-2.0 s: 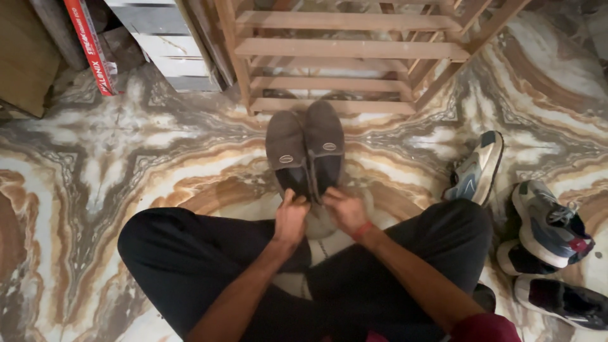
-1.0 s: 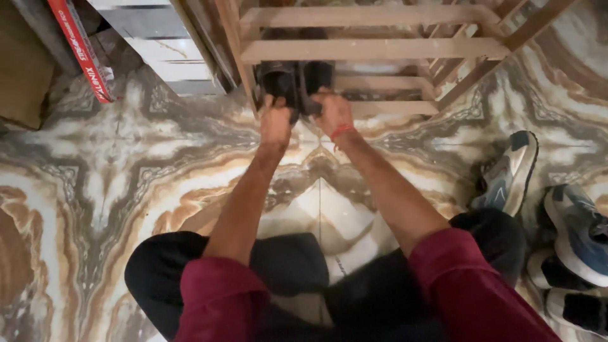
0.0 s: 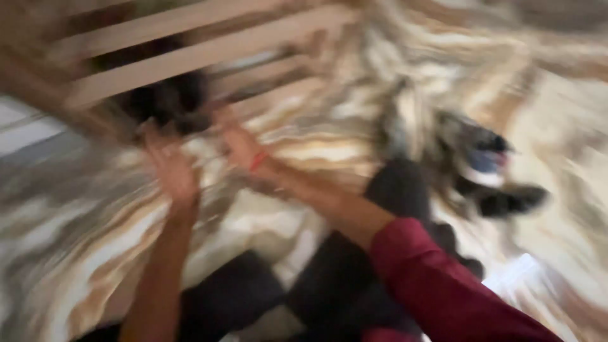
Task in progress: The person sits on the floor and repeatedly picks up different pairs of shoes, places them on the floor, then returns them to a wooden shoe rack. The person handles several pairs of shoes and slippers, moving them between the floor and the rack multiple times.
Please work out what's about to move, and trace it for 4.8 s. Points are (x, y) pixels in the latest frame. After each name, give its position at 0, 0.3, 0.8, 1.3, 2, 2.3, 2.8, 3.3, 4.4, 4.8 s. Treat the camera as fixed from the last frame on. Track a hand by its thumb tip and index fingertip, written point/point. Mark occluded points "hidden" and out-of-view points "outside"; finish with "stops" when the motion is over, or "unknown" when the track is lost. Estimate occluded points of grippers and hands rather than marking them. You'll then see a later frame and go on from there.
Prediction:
blue and white sneaker: (399, 122) (399, 122) (399, 122) (398, 137) (387, 120) (369, 123) (383, 123) (397, 93) (387, 106) (352, 130)
blue and white sneaker: (472, 147) (472, 147) (474, 151) (456, 152) (418, 146) (420, 140) (412, 133) (440, 101) (426, 111) (394, 124)
left hand: (179, 152)/(159, 132) (266, 200)/(256, 177) (382, 174)/(383, 161) (404, 170)/(397, 165) (400, 163)/(396, 144) (385, 166)/(386, 153) (384, 169)/(387, 165) (406, 164)/(408, 151) (384, 157)/(393, 153) (371, 182)/(373, 148)
right hand: (218, 151)/(210, 112) (320, 194)/(317, 172) (499, 179)/(530, 150) (484, 172)/(498, 161) (447, 182)/(450, 176) (435, 182)/(440, 172) (417, 178)/(421, 168) (434, 162)/(441, 149) (429, 172)/(434, 167) (426, 178)/(428, 159)

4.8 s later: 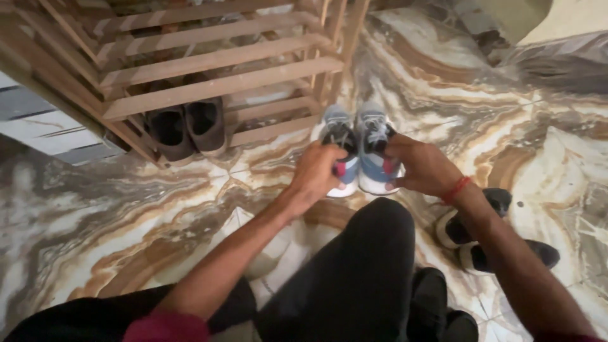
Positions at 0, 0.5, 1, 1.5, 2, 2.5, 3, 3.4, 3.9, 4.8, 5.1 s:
blue and white sneaker: (338, 147) (256, 116) (254, 97) (257, 93) (251, 83) stops
blue and white sneaker: (376, 145) (297, 114) (289, 96) (290, 95) (286, 74) stops
plain black lace-up shoe: (480, 283) (480, 283) (480, 283) (480, 283) (480, 283) (480, 283) (445, 275) (470, 256) (523, 195) (236, 110) (187, 154)
plain black lace-up shoe: (577, 265) (577, 265) (577, 265) (577, 265) (577, 265) (577, 265) (526, 261) (558, 249) outside (286, 108) (210, 148)
left hand: (342, 186)/(345, 157) (268, 152)/(271, 141) (260, 128)/(265, 116) (259, 130)/(263, 103) (348, 173)/(350, 157) (441, 303)/(449, 295) outside (445, 331)/(445, 319) (454, 280)/(454, 261) (267, 206)/(270, 188) (222, 212)/(227, 194)
right hand: (389, 186)/(391, 168) (310, 144)/(305, 132) (296, 113)/(289, 103) (307, 119)/(294, 93) (408, 181)/(411, 166) (465, 332)/(470, 320) outside outside/(456, 337) (464, 302)/(475, 293) (295, 189)/(296, 182) (249, 201)/(250, 189)

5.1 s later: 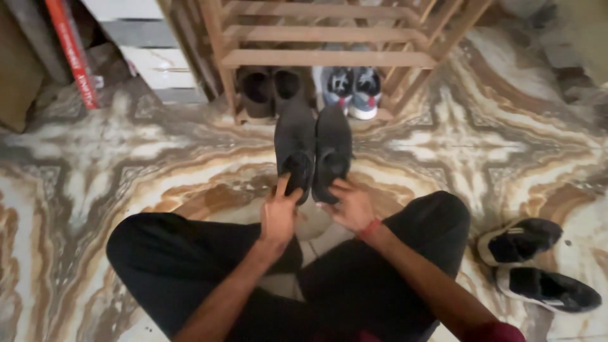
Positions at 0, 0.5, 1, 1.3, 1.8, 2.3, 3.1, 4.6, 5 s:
plain black lace-up shoe: (295, 150) (280, 171) (282, 163) (274, 155) (272, 134) (270, 25) (256, 19) hidden hidden
plain black lace-up shoe: (333, 152) (312, 169) (314, 161) (309, 150) (321, 135) (320, 30) (294, 19) hidden hidden
black sneaker with white stripes: (549, 290) (549, 290) (549, 290) (549, 290) (549, 290) (549, 290) (549, 290) (549, 290) (580, 300)
left hand: (293, 209)/(302, 192) (287, 212)/(287, 199) (289, 211)/(292, 208) (292, 206)/(294, 206) (278, 203)/(288, 191) (276, 102)/(288, 74) (262, 71)/(270, 41) (353, 144)/(360, 118) (500, 238)/(519, 222)
right hand: (322, 205)/(325, 193) (313, 217)/(312, 197) (317, 210)/(310, 200) (317, 207)/(308, 198) (324, 201)/(320, 189) (314, 104)/(316, 78) (287, 67)/(285, 40) (395, 148)/(414, 116) (545, 270)/(574, 260)

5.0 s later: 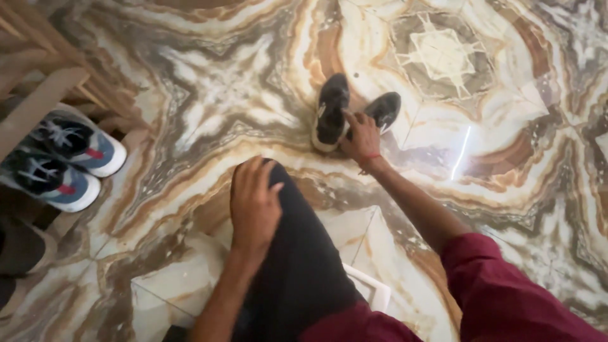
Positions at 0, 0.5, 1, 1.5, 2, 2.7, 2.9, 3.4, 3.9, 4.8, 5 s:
black sneaker with white stripes: (331, 112) (331, 116) (314, 139) (305, 86) (130, 128) (93, 319) (100, 316) (97, 307) (26, 315) outside outside
black sneaker with white stripes: (377, 116) (360, 134) (354, 148) (351, 93) (199, 82) (122, 269) (125, 270) (119, 264) (69, 245) outside outside
left hand: (277, 186)/(270, 164) (326, 147)/(328, 125) (329, 158)/(326, 156) (321, 144)/(319, 143) (196, 245)/(189, 235) outside outside outside/(143, 341) outside (2, 321)/(8, 315) outside
right hand: (338, 137)/(341, 112) (334, 163)/(338, 141) (344, 179)/(353, 165) (347, 150)/(339, 142) (215, 224)/(194, 219) (154, 328)/(135, 332) (153, 327)/(127, 328) (163, 322)/(132, 327) (131, 331)/(97, 339) (57, 270)/(13, 269) outside

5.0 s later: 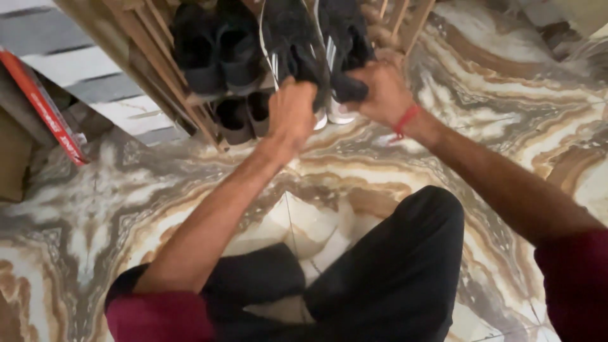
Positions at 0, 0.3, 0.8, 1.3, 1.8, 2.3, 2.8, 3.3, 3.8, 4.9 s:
black sneaker with white stripes: (293, 48) (286, 33) (284, 31) (285, 31) (287, 31) (275, 31) stops
black sneaker with white stripes: (344, 43) (333, 29) (325, 26) (325, 26) (328, 27) (321, 23) stops
left hand: (310, 114)/(310, 103) (312, 79)/(309, 64) (303, 69)/(302, 53) (305, 69)/(302, 50) (302, 75)/(300, 38) (313, 238)/(306, 218) (323, 256)/(317, 254) (326, 271)/(316, 267) (337, 268)/(332, 259) (316, 269)/(313, 263)
right hand: (342, 111)/(341, 88) (337, 74)/(333, 49) (334, 67)/(325, 43) (334, 65)/(330, 46) (337, 69)/(330, 34) (354, 186)/(348, 172) (352, 242)/(345, 224) (301, 318)/(304, 308) (331, 326)/(335, 327) (320, 264)/(317, 263)

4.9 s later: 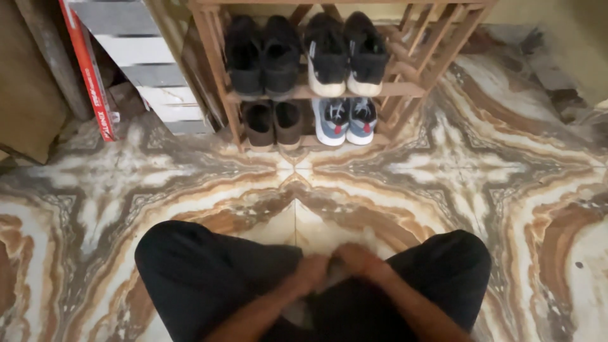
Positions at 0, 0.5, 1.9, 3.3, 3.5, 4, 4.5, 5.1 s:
plain black lace-up shoe: (244, 56) (261, 52) (427, 184) (478, 195) stops
plain black lace-up shoe: (280, 56) (298, 50) (458, 198) (515, 222) stops
black sneaker with white stripes: (325, 54) (325, 54) (325, 54) (320, 58) (333, 79) (511, 173) (570, 306) (507, 306)
black sneaker with white stripes: (365, 54) (365, 54) (365, 54) (360, 62) (372, 75) (571, 208) outside outside
left hand: (331, 265)/(328, 259) (271, 96)/(264, 52) (435, 207)/(447, 192) (328, 93)/(339, 72) (347, 114)/(356, 95) (492, 205)/(515, 198) (551, 321)/(570, 317) (354, 179)/(358, 155)
right hand: (336, 259)/(333, 259) (292, 92)/(289, 53) (451, 211)/(471, 195) (372, 95)/(372, 75) (384, 104)/(386, 85) (572, 222)/(601, 215) outside (412, 170)/(410, 158)

